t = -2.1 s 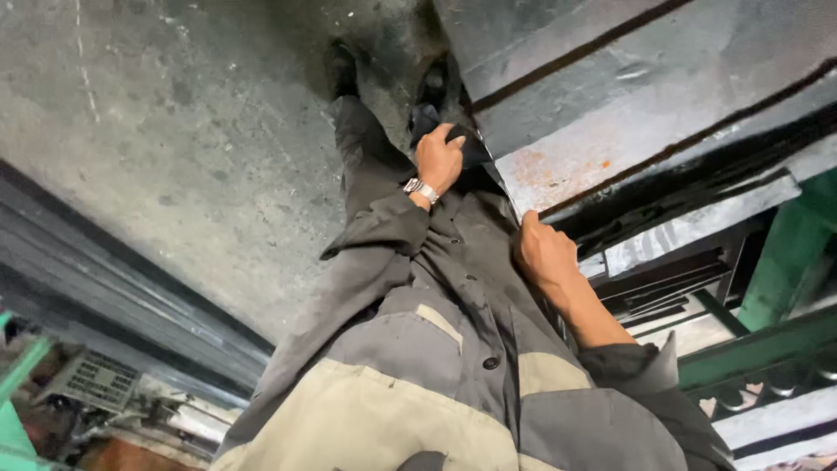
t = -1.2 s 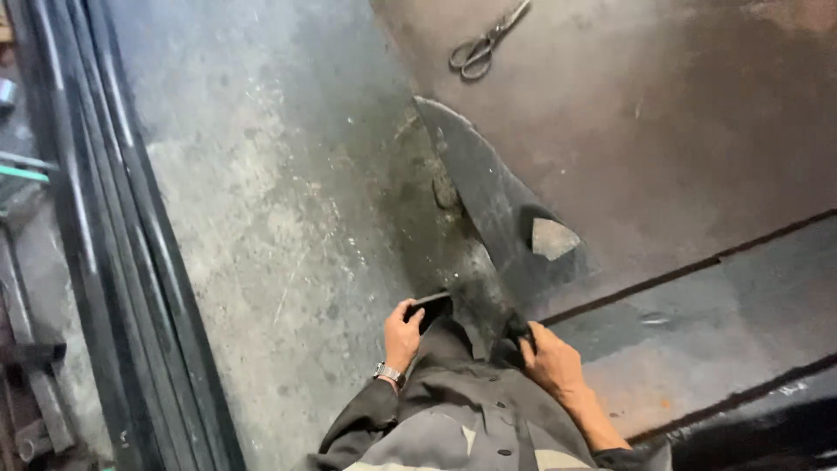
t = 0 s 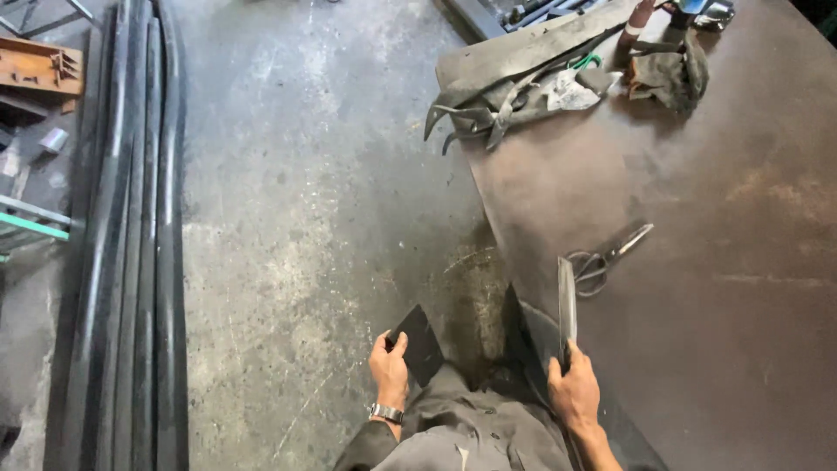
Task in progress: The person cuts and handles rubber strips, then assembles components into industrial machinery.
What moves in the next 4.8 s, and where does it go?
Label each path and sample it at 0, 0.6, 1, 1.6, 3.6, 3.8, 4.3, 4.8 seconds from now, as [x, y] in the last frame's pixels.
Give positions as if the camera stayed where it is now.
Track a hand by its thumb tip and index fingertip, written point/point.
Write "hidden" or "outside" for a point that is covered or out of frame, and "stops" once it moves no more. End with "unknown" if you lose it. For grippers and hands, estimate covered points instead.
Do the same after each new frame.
steel cleaver: [566, 314] [564, 220] stops
small rectangular rubber offcut: [417, 344] [438, 178] [503, 106] [513, 122] stops
left hand: [402, 335]/[395, 331] [447, 149]/[443, 155] [505, 84]/[497, 86] [598, 430]/[605, 418] outside outside outside outside
right hand: [553, 362]/[571, 342] [535, 243]/[566, 228] [541, 347]/[569, 362] outside unknown

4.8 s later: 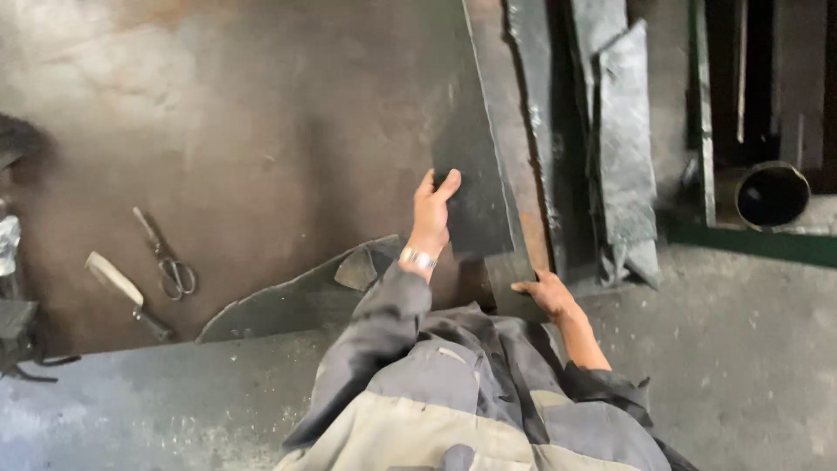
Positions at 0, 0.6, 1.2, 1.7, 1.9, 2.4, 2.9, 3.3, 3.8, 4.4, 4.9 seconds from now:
long rubber strip: [507, 272] [499, 182] [522, 226] [523, 235] [521, 225] [528, 228] [618, 249] [624, 184] hidden hidden hidden
shorter rubber strip: [464, 150] [478, 180] [490, 217] [495, 217] [499, 223] [507, 227] [592, 76] [618, 53] hidden hidden hidden
left hand: [453, 178]/[449, 168] [483, 218]/[483, 215] [462, 182]/[483, 187] [477, 184]/[494, 190] [489, 189]/[495, 192] [496, 184]/[506, 192] [604, 21]/outside [535, 150]/[515, 136] [418, 265]/[421, 265] [365, 341]/[371, 339] [290, 468]/[296, 459]
right hand: [515, 285]/[516, 283] [528, 299]/[535, 264] [547, 343]/[536, 298] [539, 353]/[530, 323] [539, 352]/[533, 325] [561, 354]/[546, 322] [635, 270]/[645, 221] [637, 185]/[646, 160] unknown

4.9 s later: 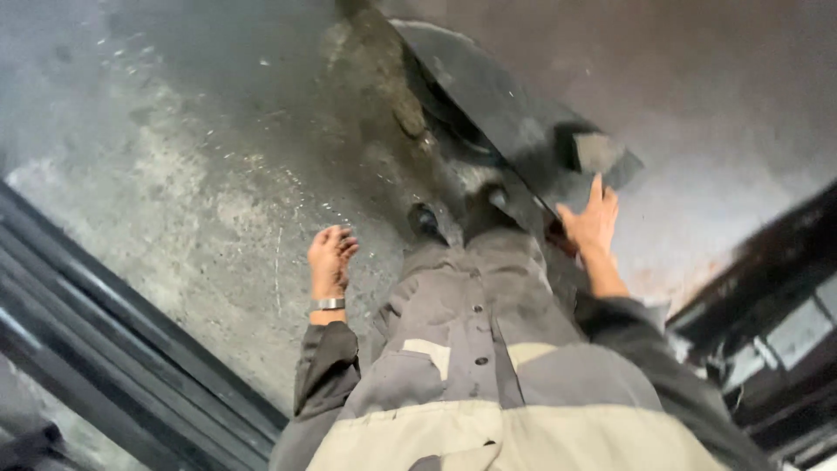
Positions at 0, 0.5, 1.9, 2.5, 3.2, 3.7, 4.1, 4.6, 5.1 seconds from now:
curved tapered rubber sheet: [504, 111] [504, 111] [529, 155] [508, 167] [498, 166] [497, 170] [501, 169] [497, 163] [490, 160]
wedge-shaped stone: [595, 152] [595, 153] [662, 156] stops
left hand: [338, 228]/[342, 227] [378, 204]/[382, 206] [431, 53]/[423, 71] [448, 89]/[432, 122] [444, 116]/[443, 126] [443, 112]/[451, 120] [437, 116]/[446, 122] [430, 111]/[439, 114] [437, 113]/[446, 115]
right hand: [559, 208]/[602, 174] [577, 175]/[611, 133] [567, 219]/[584, 237] [544, 239]/[539, 249] [546, 239]/[547, 242] [545, 233]/[547, 246] [546, 232]/[542, 236] [545, 229]/[540, 237] [554, 232]/[545, 242]

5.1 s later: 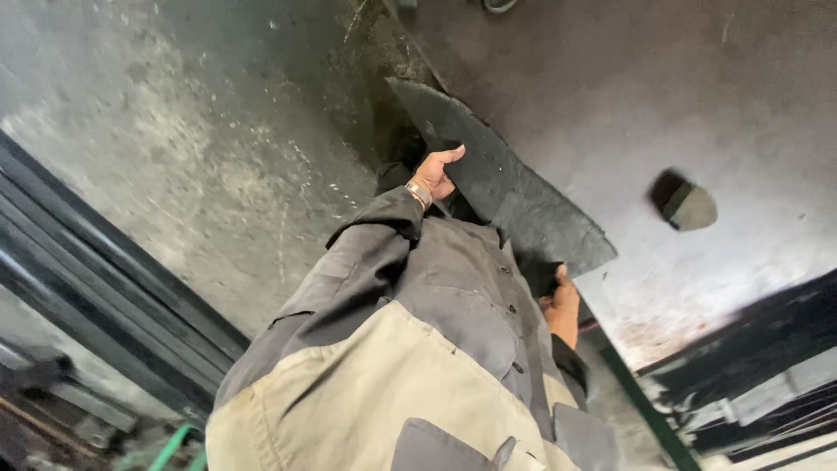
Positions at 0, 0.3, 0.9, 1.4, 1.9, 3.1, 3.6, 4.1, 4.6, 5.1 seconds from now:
steel cleaver: outside outside outside outside outside [703, 299] [713, 240] [544, 161] [426, 117] [423, 110]
curved tapered rubber sheet: [510, 196] [509, 186] [505, 180] [499, 180] [485, 174] [508, 212] [511, 210] [491, 187] [471, 180] [465, 176]
right hand: [564, 266]/[553, 272] [567, 263]/[553, 269] [569, 265]/[566, 283] [561, 171]/[599, 150] outside [646, 303]/[651, 292] [660, 251]/[666, 252] [548, 217]/[556, 196] [461, 161]/[458, 129] [459, 150]/[461, 137]

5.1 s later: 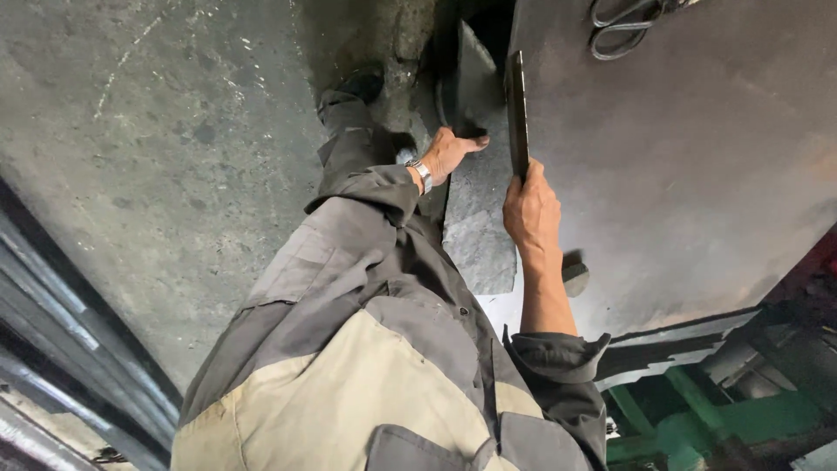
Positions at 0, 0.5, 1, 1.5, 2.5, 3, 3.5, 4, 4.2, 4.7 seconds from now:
steel cleaver: [517, 115] [516, 121] [511, 118] [502, 106] [501, 110] [492, 111] [494, 141] [503, 136] [505, 160] [512, 143]
curved tapered rubber sheet: [477, 183] [479, 187] [476, 183] [474, 173] [473, 186] [470, 185] [467, 182] [470, 205] [471, 210] [476, 212]
left hand: [488, 141]/[482, 144] [486, 139]/[482, 145] [474, 125]/[478, 126] [474, 115]/[474, 118] [468, 104]/[470, 111] [456, 107]/[460, 109] [446, 108]/[453, 109] [474, 160]/[459, 173] [467, 148]/[457, 156] [466, 153]/[467, 171]
right hand: [518, 177]/[525, 164] [522, 183]/[529, 169] [522, 179]/[528, 182] [513, 158]/[520, 162] [510, 163]/[514, 163] [507, 164]/[511, 164] [505, 191]/[509, 193] [500, 190]/[509, 192] [501, 220]/[508, 221] [501, 203]/[511, 197]

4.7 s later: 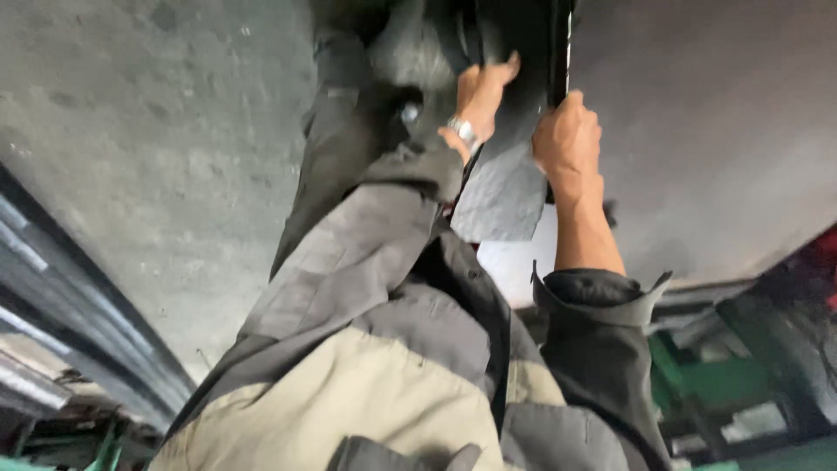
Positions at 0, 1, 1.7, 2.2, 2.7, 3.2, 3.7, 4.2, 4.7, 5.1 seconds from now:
steel cleaver: [561, 52] [538, 83] [540, 145] [531, 144] [531, 145] [528, 130] [524, 164] [516, 140] [505, 159] [512, 161]
curved tapered rubber sheet: [511, 137] [498, 144] [506, 157] [502, 157] [502, 160] [493, 173] [491, 187] [491, 184] [485, 184] [482, 195]
left hand: [511, 54]/[505, 82] [494, 65]/[491, 88] [504, 108]/[492, 125] [496, 104]/[490, 123] [488, 94]/[486, 117] [499, 137]/[481, 152] [494, 152]/[475, 164] [487, 149]/[476, 167] [476, 153]/[467, 166] [490, 182]/[472, 182]
right hand: [547, 127]/[560, 120] [537, 154]/[545, 158] [530, 198]/[542, 207] [524, 205]/[535, 208] [527, 210]/[535, 211] [525, 181]/[535, 183] [521, 220]/[529, 220] [519, 194]/[525, 194] [514, 210]/[519, 212] [511, 208]/[520, 210]

